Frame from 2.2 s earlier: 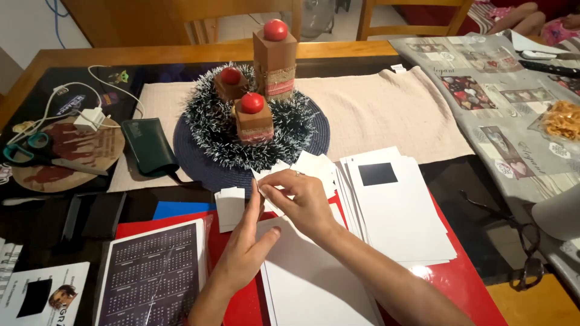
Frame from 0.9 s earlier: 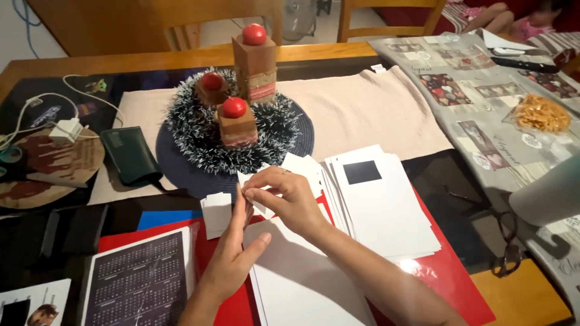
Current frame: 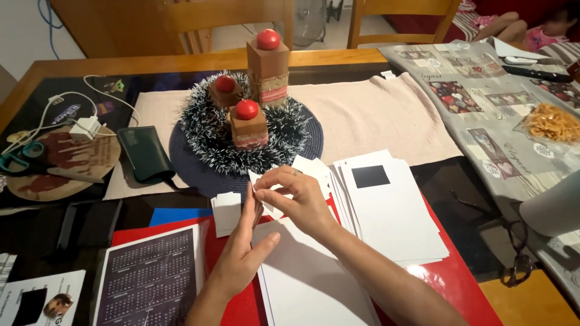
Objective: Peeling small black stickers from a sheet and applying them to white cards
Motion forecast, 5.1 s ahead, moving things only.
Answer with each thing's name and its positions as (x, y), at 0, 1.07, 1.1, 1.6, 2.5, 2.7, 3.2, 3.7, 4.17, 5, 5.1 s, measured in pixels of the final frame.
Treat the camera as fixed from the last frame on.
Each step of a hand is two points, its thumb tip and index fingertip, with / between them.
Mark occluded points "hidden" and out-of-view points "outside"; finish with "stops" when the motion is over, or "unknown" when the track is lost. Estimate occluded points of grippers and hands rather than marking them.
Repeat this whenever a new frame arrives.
black rectangular sticker: (253, 194) (254, 193) (253, 194) (264, 198) (298, 246) (294, 243) stops
white sticker backing paper: (256, 187) (281, 175) (284, 175) (302, 179) stops
left hand: (275, 234)/(248, 184) (237, 208)/(241, 208) (237, 208)/(241, 209) (238, 208)/(242, 209) (282, 274)/(264, 223) (284, 274)/(265, 222) (281, 276)/(266, 224) (281, 276)/(267, 225) stops
right hand: (258, 193)/(256, 191) (298, 168)/(298, 170) (302, 167)/(303, 168) (268, 220)/(272, 192) (303, 225)/(309, 232) (298, 224)/(306, 231) (298, 223)/(301, 232) (297, 225)/(302, 230) (298, 235)/(306, 227) (281, 249)/(274, 237) (293, 246)/(290, 234)

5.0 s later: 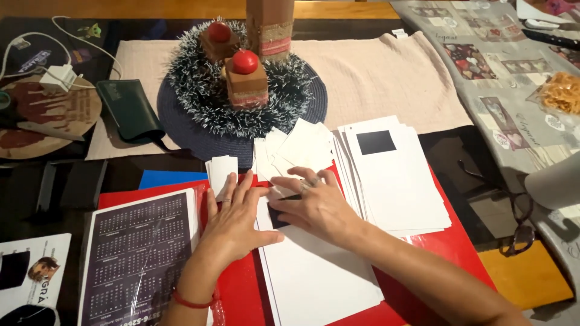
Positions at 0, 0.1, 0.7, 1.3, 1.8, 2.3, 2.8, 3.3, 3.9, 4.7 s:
black rectangular sticker: (288, 211) (288, 211) (288, 211) (322, 175) (384, 149) (380, 155) stops
white card: (318, 248) (318, 248) (318, 248) (326, 223) (395, 184) (396, 189) stops
black rectangular sticker: hidden hidden hidden hidden hidden hidden hidden hidden (223, 171) (255, 173)
white sticker backing paper: hidden hidden hidden hidden hidden (221, 180) (221, 180) (219, 181) (222, 171) (257, 172)
left hand: (282, 241)/(267, 195) (281, 242)/(267, 196) (281, 240)/(269, 191) (282, 202)/(256, 168) (269, 190)/(257, 173) (208, 179)/(209, 156) (194, 175)/(184, 156) (200, 174)/(195, 156) (208, 171)/(203, 157) (263, 189)/(251, 154)
right hand: (282, 217)/(274, 204) (294, 214)/(290, 202) (329, 196)/(323, 175) (359, 172)/(358, 176) (411, 142)/(420, 151) (377, 144)/(381, 133) (225, 195)/(218, 164) (218, 189)/(225, 179) (226, 180)/(234, 174) (258, 164)/(258, 157)

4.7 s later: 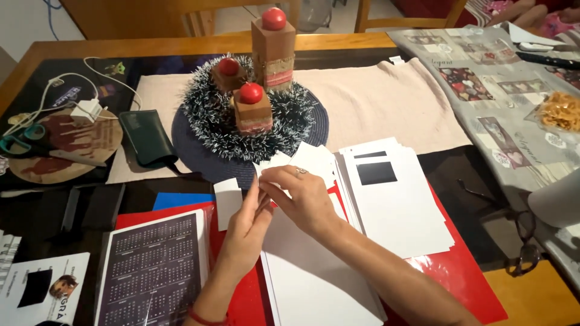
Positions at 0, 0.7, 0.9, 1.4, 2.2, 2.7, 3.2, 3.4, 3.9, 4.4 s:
black rectangular sticker: (260, 193) (261, 194) (262, 195) (261, 193) (259, 179) (262, 182) (298, 177) (311, 214) (301, 232) (296, 230)
white sticker backing paper: (262, 192) (263, 193) (264, 193) (263, 191) (277, 162) (298, 171) (303, 167) stops
left hand: (268, 208)/(257, 175) (269, 212)/(258, 174) (272, 212)/(258, 174) (273, 212)/(256, 171) (251, 196)/(254, 196) (246, 194)/(251, 195) (289, 234)/(268, 193) (285, 263)/(265, 205) (281, 262)/(267, 216) (279, 261)/(265, 216)
right hand: (263, 184)/(263, 178) (264, 183)/(261, 180) (265, 182)/(261, 178) (263, 185)/(259, 176) (297, 155)/(293, 158) (291, 172)/(291, 155) (317, 170)/(319, 167) (322, 198)/(319, 201) (307, 212)/(312, 219) (303, 211)/(308, 219)

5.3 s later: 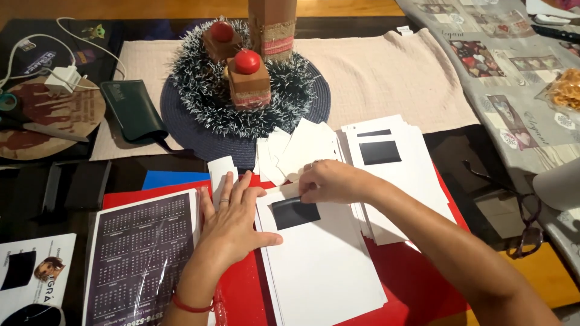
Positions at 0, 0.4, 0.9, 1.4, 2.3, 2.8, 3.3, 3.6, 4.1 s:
black rectangular sticker: (295, 213) (294, 213) (293, 213) (293, 213) (303, 200) (391, 146) (384, 155) stops
white card: (320, 250) (320, 250) (320, 250) (320, 250) (330, 241) (402, 183) (401, 189) stops
left hand: (277, 244)/(264, 197) (279, 242)/(265, 197) (281, 241)/(263, 196) (279, 243)/(264, 196) (265, 194)/(265, 196) (254, 183)/(259, 188) (204, 169)/(210, 154) (199, 172)/(200, 153) (203, 171)/(203, 155)
right hand: (302, 197)/(308, 199) (298, 213)/(308, 193) (283, 220)/(274, 206) (318, 216)/(311, 198) (341, 193)/(332, 189) (426, 148)/(431, 163) (407, 157)/(415, 137) (279, 192)/(271, 181) (231, 212)/(223, 176)

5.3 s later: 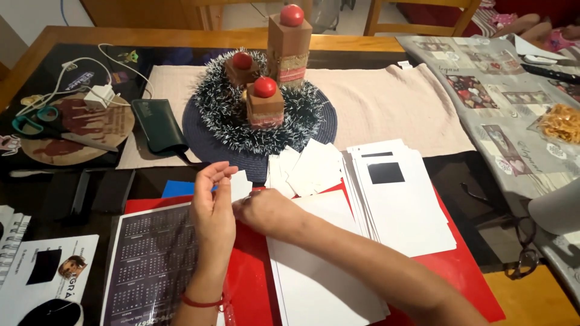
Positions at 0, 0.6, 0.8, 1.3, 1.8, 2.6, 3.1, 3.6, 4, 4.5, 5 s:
black rectangular sticker: hidden (282, 182) (277, 176) (273, 186) (274, 190) stops
white sticker backing paper: (240, 190) (268, 181) (281, 176) (276, 186) (277, 190) stops
left hand: (226, 181)/(228, 166) (266, 190)/(264, 187) (275, 195)/(274, 169) (283, 203)/(270, 167) (288, 211)/(270, 168) (288, 211)/(274, 165) (291, 213)/(277, 164) stops
right hand: (246, 212)/(246, 212) (291, 174)/(290, 171) (285, 172)/(273, 165) (276, 181)/(279, 176) (278, 180)/(276, 175) (277, 179)/(280, 176) (280, 179)/(279, 174) stops

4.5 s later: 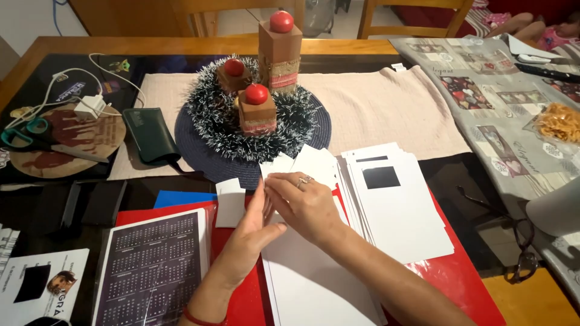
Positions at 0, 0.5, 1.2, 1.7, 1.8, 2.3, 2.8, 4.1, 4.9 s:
black rectangular sticker: (266, 200) (266, 200) (266, 200) (267, 201) (266, 200) (266, 200) (267, 199) (262, 181) (300, 179)
white sticker backing paper: (268, 200) (268, 200) (268, 200) (269, 201) (268, 200) (268, 200) (269, 197) (303, 161) (308, 160)
left hand: (284, 224)/(267, 175) (283, 224)/(266, 175) (284, 224)/(267, 175) (284, 226)/(266, 175) (284, 225)/(265, 176) (283, 225)/(266, 171) (284, 225)/(264, 173) (248, 193)/(253, 194) (282, 237)/(272, 201)
right hand: (268, 188)/(268, 181) (269, 188)/(266, 181) (268, 187)/(268, 180) (270, 186)/(269, 181) (267, 191)/(267, 181) (269, 188)/(268, 182) (270, 188)/(265, 181) (322, 147)/(319, 151) (322, 175)/(319, 174)

